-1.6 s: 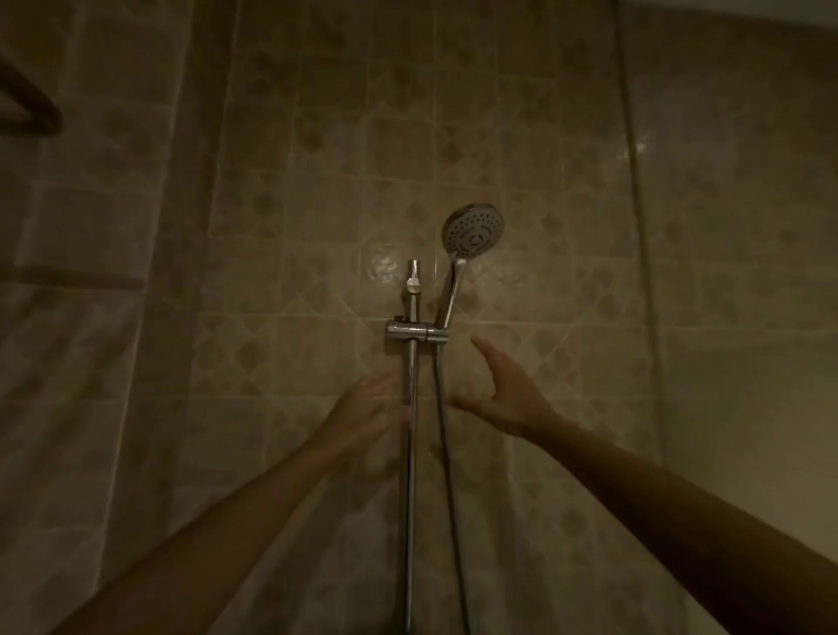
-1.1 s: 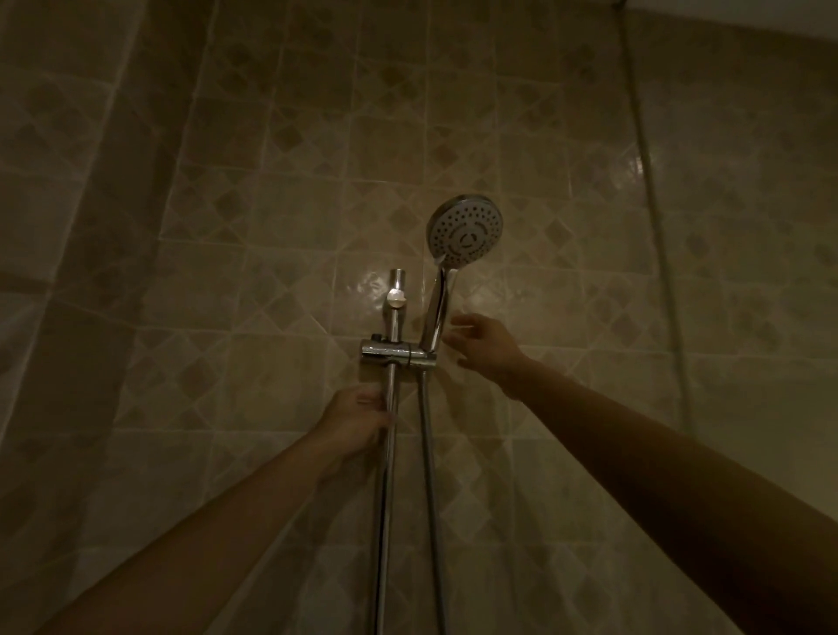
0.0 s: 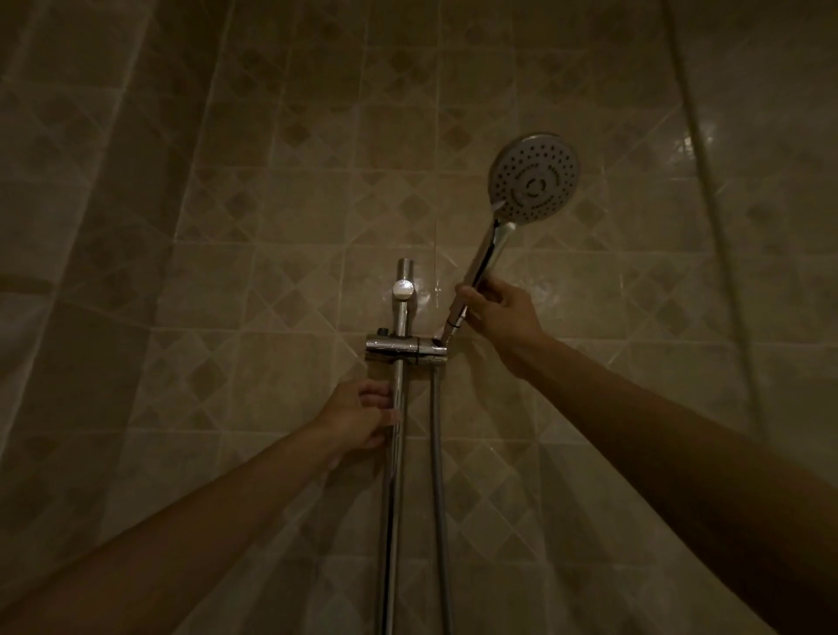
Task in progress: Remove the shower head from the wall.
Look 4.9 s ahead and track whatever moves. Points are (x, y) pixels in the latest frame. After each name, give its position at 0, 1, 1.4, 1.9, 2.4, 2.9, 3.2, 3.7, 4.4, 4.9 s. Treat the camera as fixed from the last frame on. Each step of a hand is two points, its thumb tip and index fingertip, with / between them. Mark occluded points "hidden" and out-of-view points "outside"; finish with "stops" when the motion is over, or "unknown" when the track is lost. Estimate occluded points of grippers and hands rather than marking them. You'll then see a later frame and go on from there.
chrome handheld shower head: (508, 220) (493, 486) outside outside outside outside outside outside outside outside
metal shower hose: (439, 491) outside outside outside outside outside outside outside outside outside
left hand: (399, 418)/(398, 394) (409, 567)/(401, 533) outside outside outside outside outside outside outside outside
right hand: (463, 291)/(459, 281) (465, 576)/(453, 573) outside outside outside outside outside outside outside outside

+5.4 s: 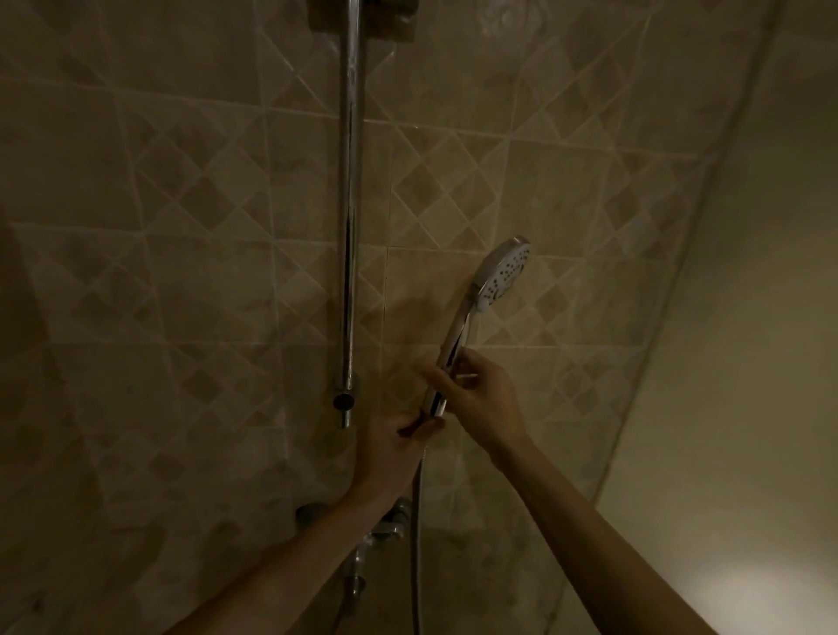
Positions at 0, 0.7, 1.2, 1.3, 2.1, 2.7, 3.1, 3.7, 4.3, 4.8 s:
chrome handheld shower head: (473, 305) (450, 301) (461, 296) (457, 289) (462, 278) (467, 275) (482, 279) (477, 279) (479, 280) (480, 289)
metal shower hose: (415, 537) (411, 533) (426, 531) (430, 532) (432, 523) (432, 525) (435, 528) (445, 532) (431, 538) (436, 532)
left hand: (442, 419)/(445, 422) (440, 410)/(441, 411) (451, 405)/(452, 404) (449, 406)/(453, 400) (445, 403)/(457, 404) (454, 399)/(459, 402) (463, 401)/(467, 404) (459, 402)/(474, 400) (457, 406)/(461, 398) (464, 408)/(468, 395)
right hand: (428, 362)/(429, 360) (424, 367)/(420, 359) (435, 356)/(433, 348) (442, 355)/(438, 338) (433, 341)/(432, 335) (439, 357)/(434, 344) (446, 345)/(449, 335) (465, 346)/(453, 319) (457, 361)/(441, 344) (444, 364)/(439, 347)

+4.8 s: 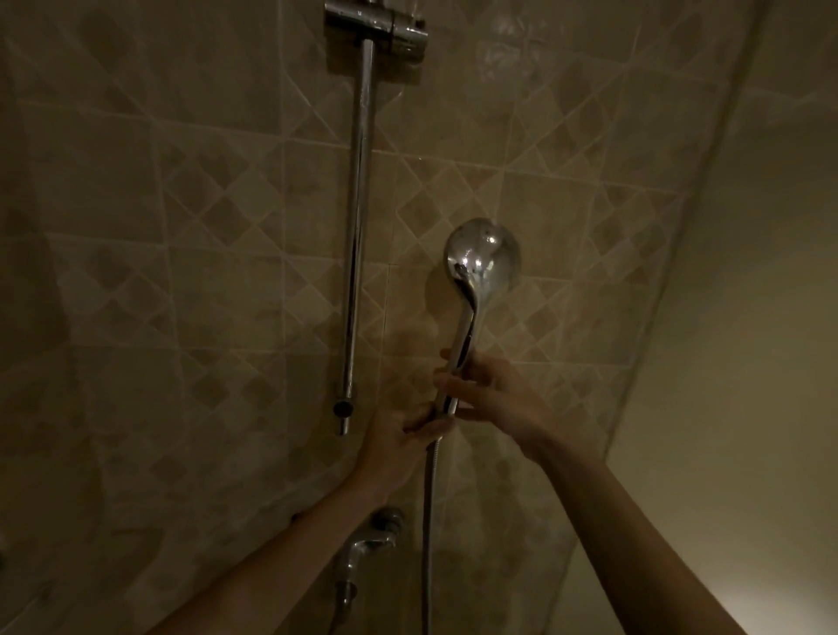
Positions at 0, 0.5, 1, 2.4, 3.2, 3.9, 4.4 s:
chrome handheld shower head: (473, 306) (483, 311) (489, 279) (527, 119) (486, 104) (481, 129) (493, 264)
metal shower hose: (427, 537) (419, 538) (426, 538) (438, 211) (412, 206) (410, 232) (410, 232)
left hand: (456, 416)/(460, 404) (456, 417)/(459, 408) (446, 422)/(452, 413) (454, 8)/outside (428, 18)/outside (409, 75)/(425, 5) (460, 328)/(466, 302)
right hand: (438, 374)/(435, 358) (442, 360)/(451, 365) (477, 339)/(469, 325) (492, 177)/(491, 158) (461, 159)/(463, 135) (459, 173)/(456, 155) (475, 294)/(462, 294)

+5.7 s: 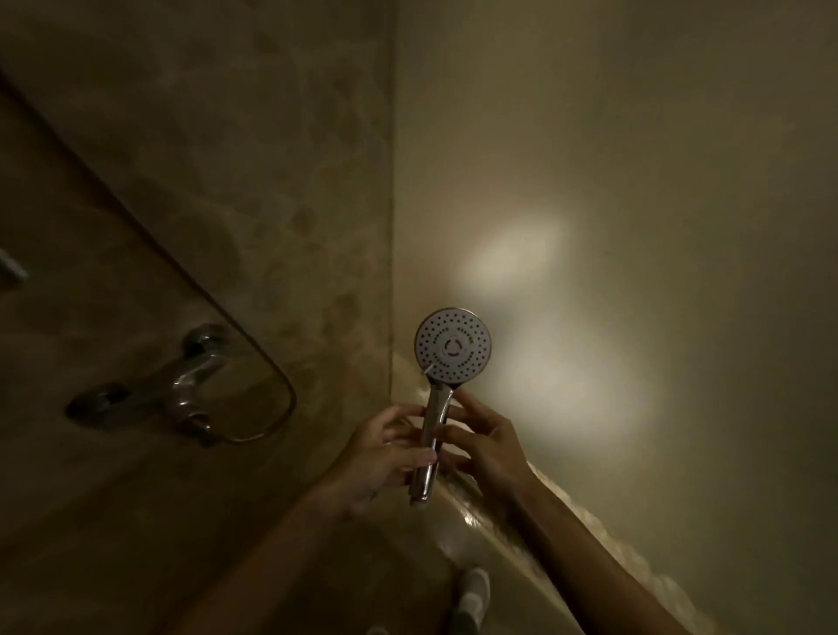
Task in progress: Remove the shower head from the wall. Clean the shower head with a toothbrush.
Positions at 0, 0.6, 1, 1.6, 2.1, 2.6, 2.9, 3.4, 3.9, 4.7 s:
chrome handheld shower head: (443, 386) outside outside hidden hidden hidden hidden hidden hidden hidden
left hand: (436, 463)/(429, 417) outside outside outside unknown
right hand: (434, 433)/(439, 387) outside outside outside unknown

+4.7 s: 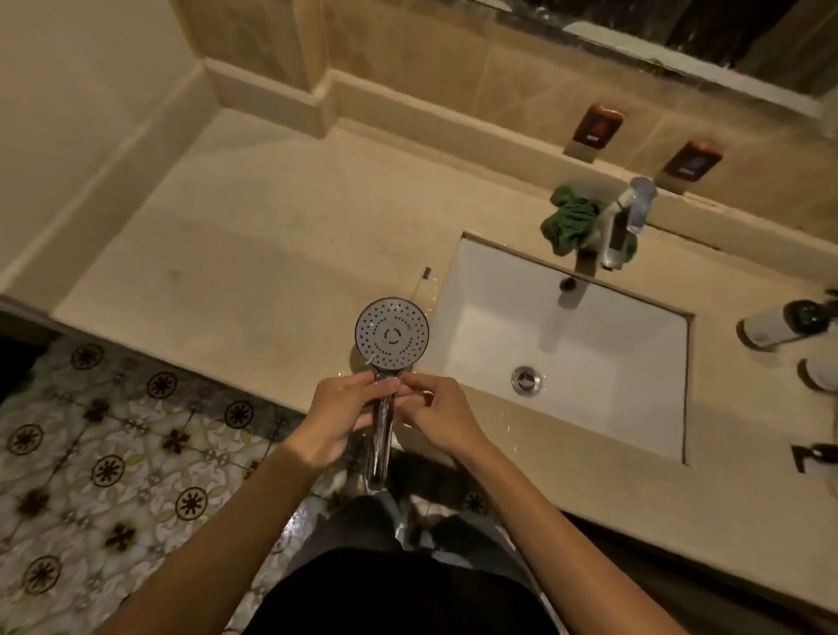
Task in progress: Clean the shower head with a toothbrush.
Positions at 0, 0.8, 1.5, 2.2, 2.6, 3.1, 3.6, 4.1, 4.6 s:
chrome handheld shower head: (388, 373) (367, 330) (407, 334) (428, 329) (431, 329) (427, 328) (432, 331) (431, 342) (427, 345)
slim toothbrush: (418, 289) (423, 317) (471, 305) (490, 311) (492, 313) (472, 331) (475, 322) (467, 322) (460, 321)
left hand: (398, 386)/(400, 382) (380, 337)/(371, 331) (412, 342)/(408, 334) (430, 338)/(434, 339) (433, 336)/(437, 338) (429, 333)/(434, 333) (437, 336)/(439, 339) (434, 348)/(433, 349) (428, 356)/(423, 344)
right hand: (405, 402)/(382, 392) (420, 308)/(419, 297) (485, 311)/(460, 289) (501, 333)/(477, 307) (499, 338)/(475, 306) (492, 345)/(468, 315) (483, 340)/(459, 310) (476, 332)/(448, 311) (471, 331)/(444, 308)

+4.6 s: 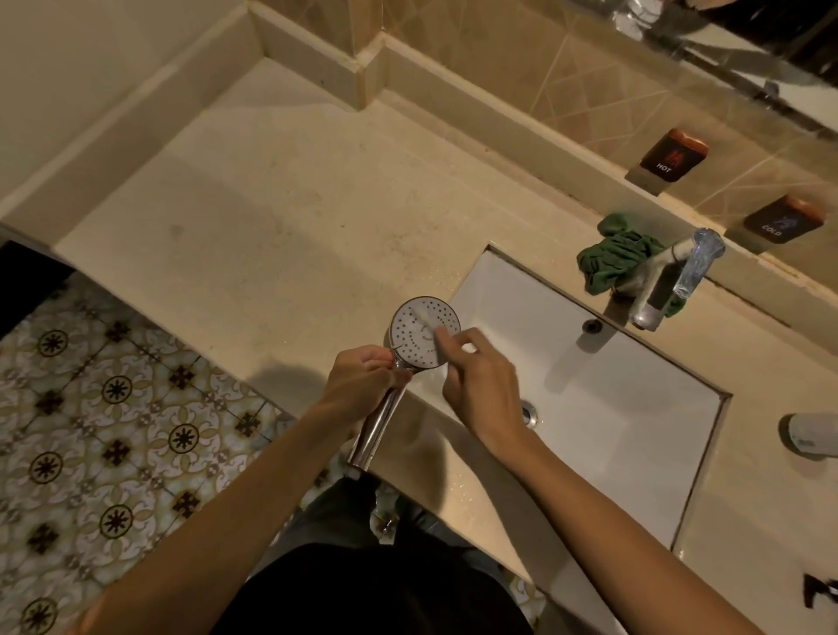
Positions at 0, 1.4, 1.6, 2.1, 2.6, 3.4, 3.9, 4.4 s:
chrome handheld shower head: (409, 367) (417, 360) (414, 363) (407, 361) (404, 359) (360, 346) (353, 344) (369, 340)
slim toothbrush: (453, 347) (477, 337) (479, 342) (486, 340) (475, 351) (438, 321) (410, 300) (423, 303)
left hand: (407, 379)/(405, 365) (415, 369)/(417, 356) (413, 370)/(418, 359) (410, 365)/(413, 358) (406, 362)/(410, 356) (361, 358)/(364, 345) (350, 357)/(349, 338) (368, 352)/(369, 336)
right hand: (459, 365)/(435, 332) (479, 351)/(460, 318) (478, 354)/(463, 322) (480, 358)/(467, 323) (478, 362)/(463, 328) (441, 316)/(432, 320) (411, 300)/(408, 306) (431, 291)/(433, 301)

